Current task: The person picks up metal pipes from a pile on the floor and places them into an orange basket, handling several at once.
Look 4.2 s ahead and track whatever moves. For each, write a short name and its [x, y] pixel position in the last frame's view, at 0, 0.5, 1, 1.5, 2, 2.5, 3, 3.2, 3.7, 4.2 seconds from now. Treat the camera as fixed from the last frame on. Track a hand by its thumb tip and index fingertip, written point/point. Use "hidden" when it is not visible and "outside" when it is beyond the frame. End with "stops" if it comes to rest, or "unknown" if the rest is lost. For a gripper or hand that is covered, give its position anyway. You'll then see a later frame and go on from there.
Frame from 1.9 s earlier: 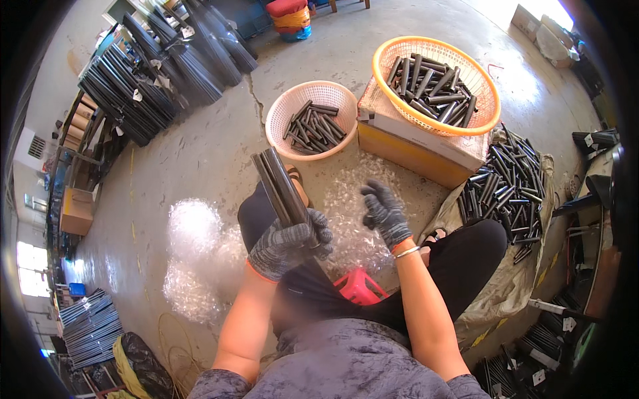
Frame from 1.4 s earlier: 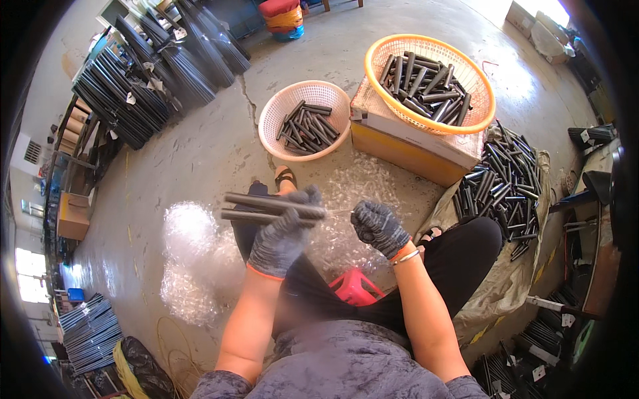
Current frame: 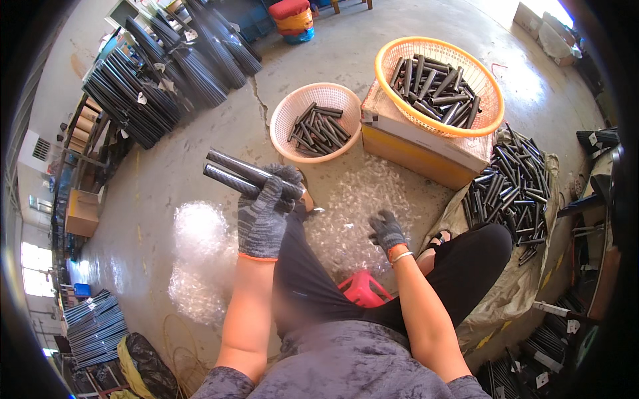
bunch of black tubes: [254, 181] [252, 180] [269, 184] [275, 196] [250, 184] [253, 181] [288, 182] [320, 195] [340, 185] hidden
left hand: [282, 181]/[284, 170] [273, 176]/[280, 167] [283, 181]/[293, 172] [295, 190]/[295, 178] [265, 178]/[267, 166] [266, 176]/[270, 162] [295, 177]/[297, 169] [329, 193]/[328, 190] [351, 181]/[348, 181] [344, 176]/[341, 161]
right hand: [370, 222]/[380, 212] [366, 222]/[370, 223] [316, 219]/[318, 187] [375, 218]/[373, 217] [364, 211]/[376, 196] [393, 231]/[402, 224] [377, 233]/[381, 228] [358, 239]/[361, 236] [356, 245]/[362, 239] [374, 207]/[358, 213]

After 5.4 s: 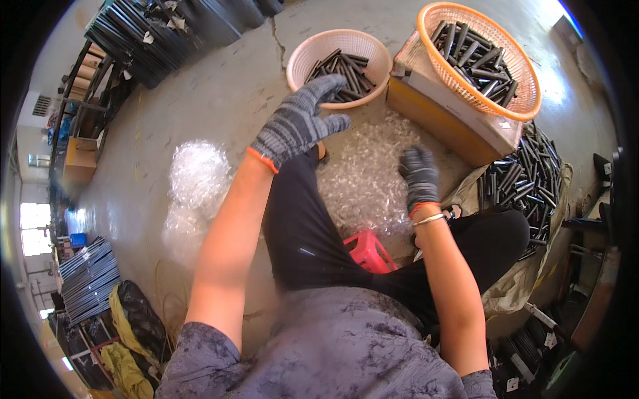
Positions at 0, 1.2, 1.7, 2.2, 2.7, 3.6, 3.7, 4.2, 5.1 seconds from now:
bunch of black tubes: hidden hidden [479, 56] [475, 47] [443, 107] [412, 113] [401, 111] [405, 80] [395, 55]
single black tube: hidden hidden hidden hidden hidden [366, 185] [366, 185] [366, 185] [407, 185]
left hand: [342, 120]/[341, 81] [478, 92]/[474, 77] [479, 72]/[477, 69] [464, 62]/[464, 56] [428, 131]/[441, 123] [430, 112]/[432, 111] [421, 103]/[421, 101] [413, 75]/[413, 77] [405, 53]/[404, 57]
right hand: [399, 161]/[398, 149] [401, 182]/[396, 177] [421, 184]/[414, 178] [416, 151]/[419, 140] [438, 94]/[428, 83] [475, 80]/[462, 80] [468, 80]/[458, 80] [403, 199]/[401, 192] [404, 185]/[405, 180]

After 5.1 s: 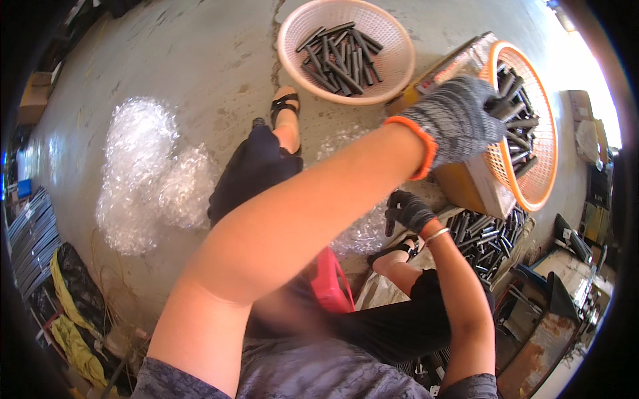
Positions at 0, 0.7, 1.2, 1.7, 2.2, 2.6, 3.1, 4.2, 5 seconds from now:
bunch of black tubes: [484, 115] [459, 178] [451, 188] [448, 193] [480, 209] [476, 212] [462, 165] [451, 174] [460, 171]
left hand: [504, 131]/[491, 123] [483, 181]/[481, 163] [475, 190]/[478, 174] [468, 191]/[475, 174] [497, 230]/[511, 176] [505, 229]/[507, 188] [513, 142]/[500, 131] [489, 144]/[489, 154] [495, 154]/[492, 160]
right hand: [385, 214]/[386, 206] [464, 190]/[460, 176] [475, 193]/[486, 175] [488, 181]/[488, 173] [504, 179]/[497, 175] [489, 181]/[486, 177] [444, 209]/[442, 207] [464, 174]/[458, 157] [463, 169]/[457, 152]

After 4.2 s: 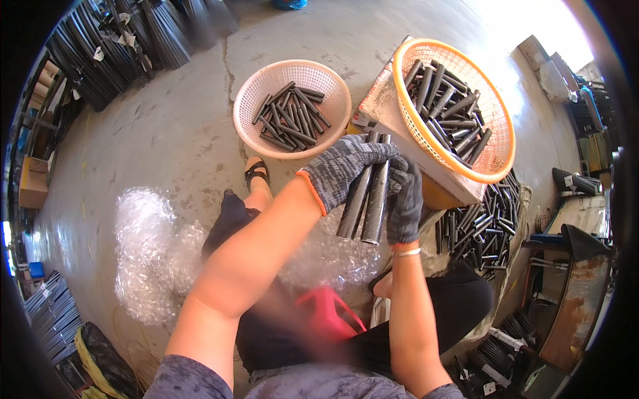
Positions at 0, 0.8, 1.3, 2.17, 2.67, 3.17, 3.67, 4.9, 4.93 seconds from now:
bunch of black tubes: [368, 187] [379, 181] [385, 178] [382, 164] [389, 166] [394, 158] [412, 147] [401, 139] [406, 139]
left hand: [390, 147]/[398, 155] [402, 152]/[407, 158] [409, 157]/[412, 162] [419, 150]/[424, 158] [409, 151]/[413, 158] [411, 146]/[419, 153] [419, 141]/[428, 149] [421, 140]/[422, 141] [423, 142]/[423, 141]
right hand: [403, 181]/[398, 169] [403, 177]/[395, 165] [359, 269]/[363, 263] [387, 237]/[389, 233] [360, 233]/[365, 228] [412, 161]/[404, 146] [377, 258]/[379, 256] [376, 195]/[378, 178] [369, 207]/[372, 189]

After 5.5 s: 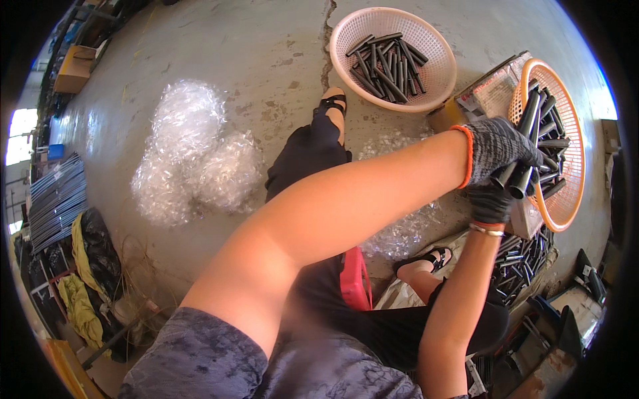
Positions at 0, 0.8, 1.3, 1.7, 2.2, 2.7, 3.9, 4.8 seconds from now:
bunch of black tubes: [522, 145] [521, 147] [523, 141] [519, 147] [526, 139] [530, 146] [521, 129] [523, 139]
left hand: [541, 160]/[538, 164] [535, 169]/[532, 172] [532, 158]/[531, 163] [531, 166]/[529, 167] [538, 159]/[535, 166] [533, 167]/[529, 175] [534, 157]/[531, 162] [532, 174]/[528, 179]
right hand: [493, 154]/[507, 144] [489, 167]/[487, 150] [449, 205]/[448, 200] [479, 168]/[479, 155] [447, 204]/[457, 198] [418, 209]/[415, 206] [450, 197]/[450, 193] [465, 187]/[468, 180]

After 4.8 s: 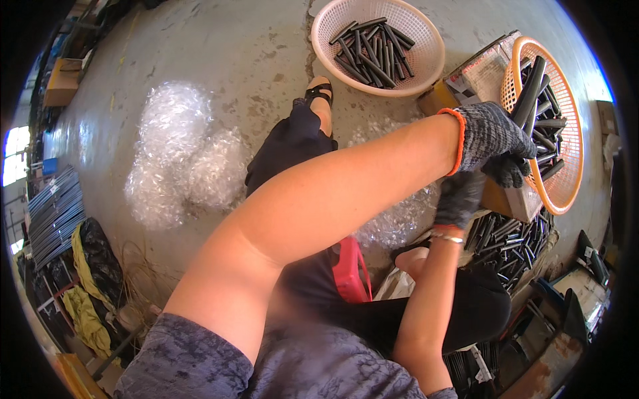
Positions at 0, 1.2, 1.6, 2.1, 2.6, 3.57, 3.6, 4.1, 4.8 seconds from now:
bunch of black tubes: [519, 118] [531, 119] [526, 114] [527, 88] [526, 81] [518, 75] [518, 66] [505, 75] [493, 54]
left hand: [530, 155]/[526, 160] [533, 167]/[529, 168] [529, 160]/[518, 144] [526, 128]/[513, 110] [538, 114]/[519, 97] [528, 105]/[513, 90] [531, 98]/[515, 85] [520, 115]/[515, 97] [517, 72]/[508, 73]
right hand: [461, 171]/[464, 165] [482, 157]/[488, 141] [491, 156]/[490, 152] [410, 215]/[410, 215] [439, 155]/[440, 139] [428, 169]/[425, 160] [418, 177]/[418, 172] [485, 163]/[474, 150] [396, 218]/[403, 216]

